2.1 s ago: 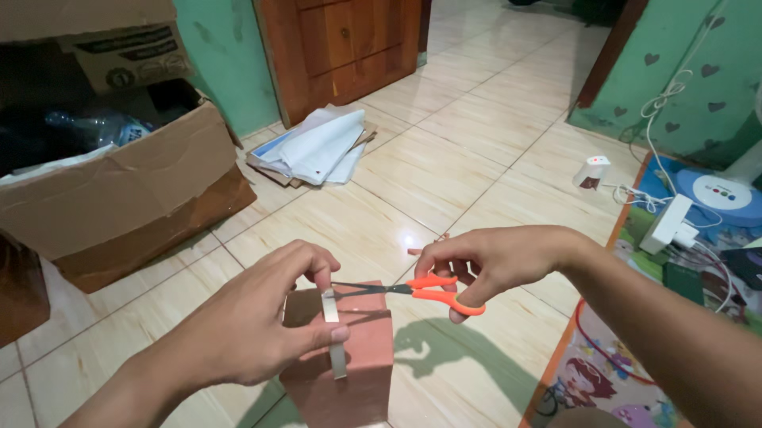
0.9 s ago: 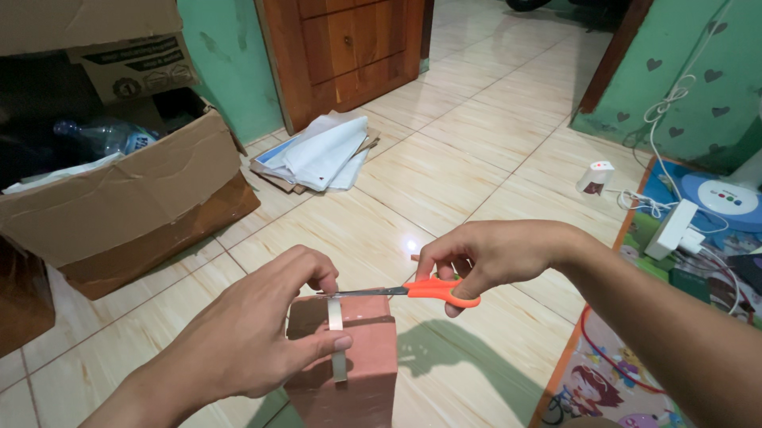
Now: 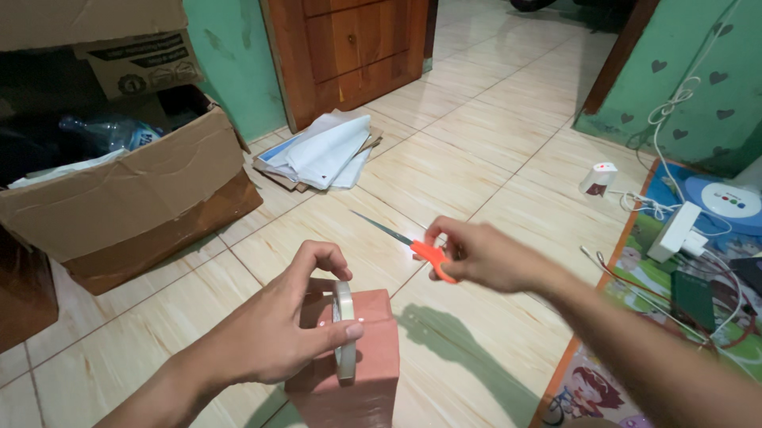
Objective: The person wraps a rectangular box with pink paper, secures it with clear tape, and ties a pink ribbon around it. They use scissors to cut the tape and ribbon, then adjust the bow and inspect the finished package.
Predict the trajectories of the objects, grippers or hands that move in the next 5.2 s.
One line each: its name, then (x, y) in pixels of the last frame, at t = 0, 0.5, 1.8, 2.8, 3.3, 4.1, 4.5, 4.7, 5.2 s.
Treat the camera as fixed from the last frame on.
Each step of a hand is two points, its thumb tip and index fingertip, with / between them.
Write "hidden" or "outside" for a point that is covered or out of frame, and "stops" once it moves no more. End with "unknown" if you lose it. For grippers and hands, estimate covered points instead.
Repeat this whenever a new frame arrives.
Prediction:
orange-handled scissors: (420, 248) (425, 353) stops
box wrapped in pink paper: (351, 359) (351, 359) (351, 359) (293, 381) (296, 389) (311, 382) (314, 381) (319, 380) (323, 379)
left hand: (362, 330)/(343, 271) (364, 328)/(357, 272) (341, 411)/(338, 359) (272, 332)/(278, 321) (287, 321)/(294, 323) (284, 325)/(293, 325) (281, 329)/(290, 326) stops
right hand: (449, 269)/(439, 252) (435, 359)/(437, 356) (334, 355)/(338, 352) (307, 310)/(309, 309) (294, 303)/(299, 310) (294, 319)/(304, 321) (292, 329)/(304, 322) (297, 329)/(308, 301) (288, 324)/(302, 307)

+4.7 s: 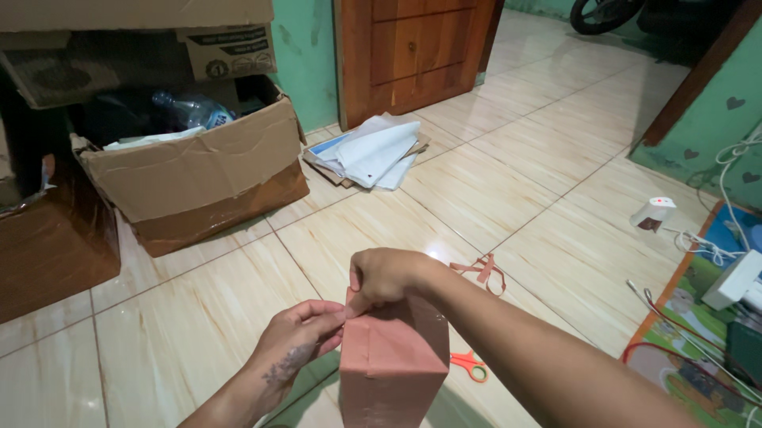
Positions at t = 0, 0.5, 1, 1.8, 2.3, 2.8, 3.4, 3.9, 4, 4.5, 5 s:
box wrapped in pink paper: (392, 360) (389, 360) (389, 343) (331, 350) (342, 355) (332, 357) (336, 355) (346, 364) stops
pink ribbon: (486, 271) (486, 271) (486, 271) (486, 271) (486, 271) (486, 271) (474, 271) (382, 305) (369, 315) (347, 349) (339, 350)
left hand: (342, 314)/(345, 316) (343, 313)/(343, 316) (343, 305)/(339, 306) (258, 304)/(259, 298) (262, 364)/(275, 350) (283, 357)/(276, 352) (288, 361)/(256, 350) (354, 330)/(364, 276) (364, 317)/(368, 287) (318, 362)/(328, 333) (335, 353)/(347, 336)
right hand: (351, 316)/(363, 291) (344, 310)/(357, 296) (460, 320)/(458, 309) (404, 372)/(401, 366) (417, 333)/(418, 324) (439, 306)/(440, 300) (481, 280)/(477, 278) (394, 309)/(388, 306) (381, 316)/(374, 305) (376, 338)/(366, 325) (358, 333)/(356, 326)

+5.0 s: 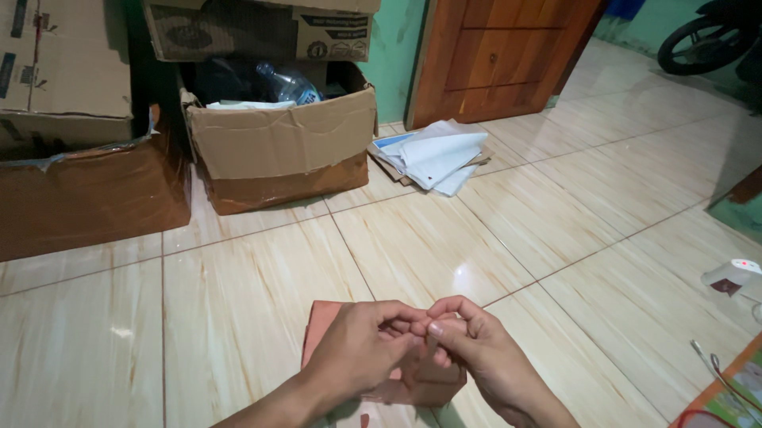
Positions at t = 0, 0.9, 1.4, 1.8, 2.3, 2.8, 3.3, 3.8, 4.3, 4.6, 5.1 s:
pink ribbon: (425, 335) (408, 337) (408, 340) (412, 352) (407, 344) (395, 345) (404, 347) (425, 336) (428, 326) (430, 328) (429, 338)
left hand: (415, 338)/(425, 325) (405, 316)/(399, 309) (405, 311)/(408, 304) (410, 332)/(408, 315) (398, 302)/(395, 296) (392, 310)/(391, 299) (384, 296)/(380, 282) (413, 325)/(405, 303) (418, 327)/(410, 305) (413, 325)/(407, 307) (410, 321)/(403, 306)
right hand: (435, 324)/(431, 318) (415, 338)/(410, 322) (414, 331)/(408, 326) (415, 341)/(413, 341) (445, 340)/(430, 339) (405, 362)/(422, 321) (430, 382)/(414, 366) (448, 326)/(437, 326) (434, 331)/(432, 310) (443, 327)/(443, 313) (429, 344)/(428, 308)

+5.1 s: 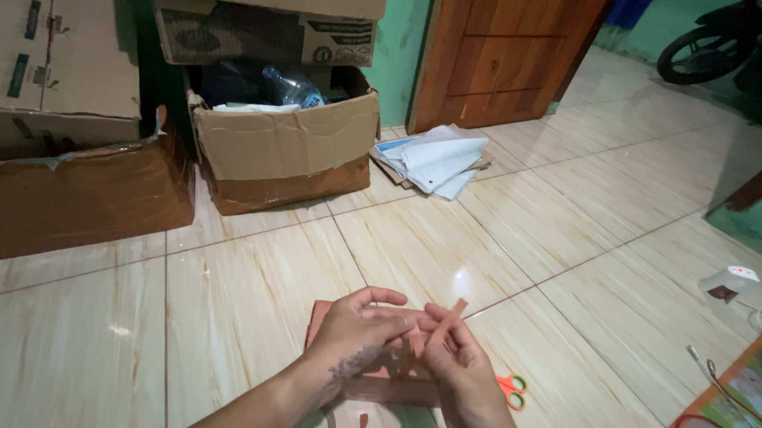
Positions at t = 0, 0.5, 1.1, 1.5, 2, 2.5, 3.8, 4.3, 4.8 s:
pink ribbon: (429, 335) (411, 342) (423, 337) (423, 343) (419, 337) (416, 341) (417, 333) (396, 330) (395, 329)
short pink ribbon strip: (363, 421) (363, 421) (363, 421) (363, 421) (363, 421) (363, 421) (363, 421) (363, 421) outside
left hand: (411, 318)/(404, 304) (401, 314)/(394, 303) (410, 324)/(403, 310) (411, 326)/(406, 311) (412, 333)/(409, 319) (413, 339)/(405, 318) (409, 333)/(404, 318) (390, 323)/(380, 318) (392, 324)/(377, 313)
right hand: (429, 341)/(428, 307) (427, 352)/(432, 345) (416, 347)/(420, 313) (426, 340)/(419, 329) (425, 334)/(420, 328) (426, 339)/(419, 330) (426, 335)/(421, 341) unknown

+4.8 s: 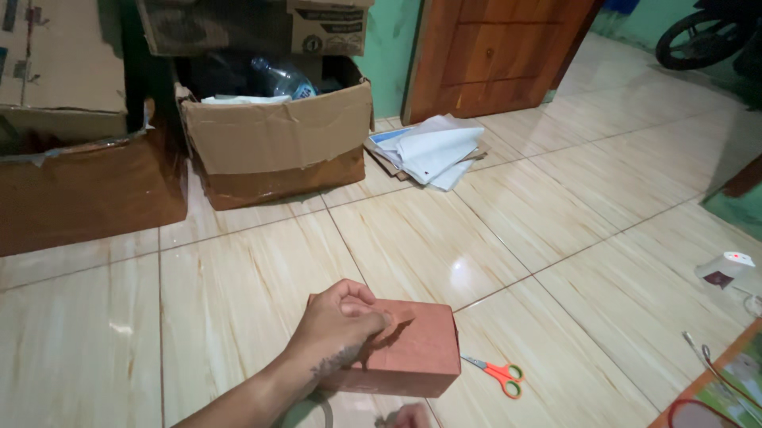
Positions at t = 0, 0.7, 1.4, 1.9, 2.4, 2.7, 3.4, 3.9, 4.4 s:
pink ribbon: (391, 322) (410, 330) (415, 350) (414, 347) (413, 346) (418, 346) (412, 347) (405, 358) (403, 346)
short pink ribbon strip: (386, 422) (423, 375) hidden hidden hidden hidden hidden hidden hidden
left hand: (387, 318)/(372, 306) (408, 324)/(392, 315) (412, 349)/(402, 337) (408, 349)/(393, 332) (410, 344)/(399, 330) (412, 339)/(401, 324) (410, 339)/(398, 327) (406, 347)/(396, 337) (395, 344)/(387, 331)
right hand: (393, 414)/(390, 403) (428, 381)/(439, 361) (421, 361)/(416, 351) (424, 359)/(420, 353) (428, 361)/(424, 350) (424, 360)/(421, 349) (415, 366)/(419, 354) (421, 371)/(426, 370) (443, 368)/(454, 356)

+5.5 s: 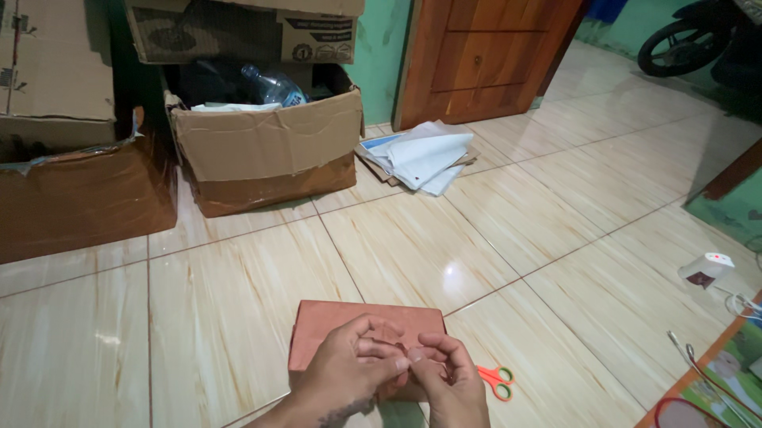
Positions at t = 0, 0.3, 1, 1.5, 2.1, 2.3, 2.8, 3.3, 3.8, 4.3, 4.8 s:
pink ribbon: (402, 357) (397, 367) (404, 359) (396, 339) (386, 341) (383, 336) (373, 331) (373, 337) (374, 338) (363, 260) (377, 327)
left hand: (406, 357)/(401, 335) (401, 351)/(401, 336) (404, 363)/(402, 338) (385, 334)/(383, 319) (365, 338)/(365, 338) (372, 339)/(366, 335) (366, 325)/(366, 324) (359, 338)/(358, 333) (357, 335)/(357, 330) (358, 330)/(370, 322) (372, 336)/(369, 314)
right hand: (416, 357)/(423, 339) (422, 359)/(432, 344) (412, 370)/(410, 373) (404, 344)/(396, 355) (400, 334)/(390, 347) (388, 330)/(377, 345) (376, 323)/(372, 330) (381, 328)/(370, 339) (384, 327)/(370, 336) (378, 263)/(374, 273) (377, 331)/(382, 344)

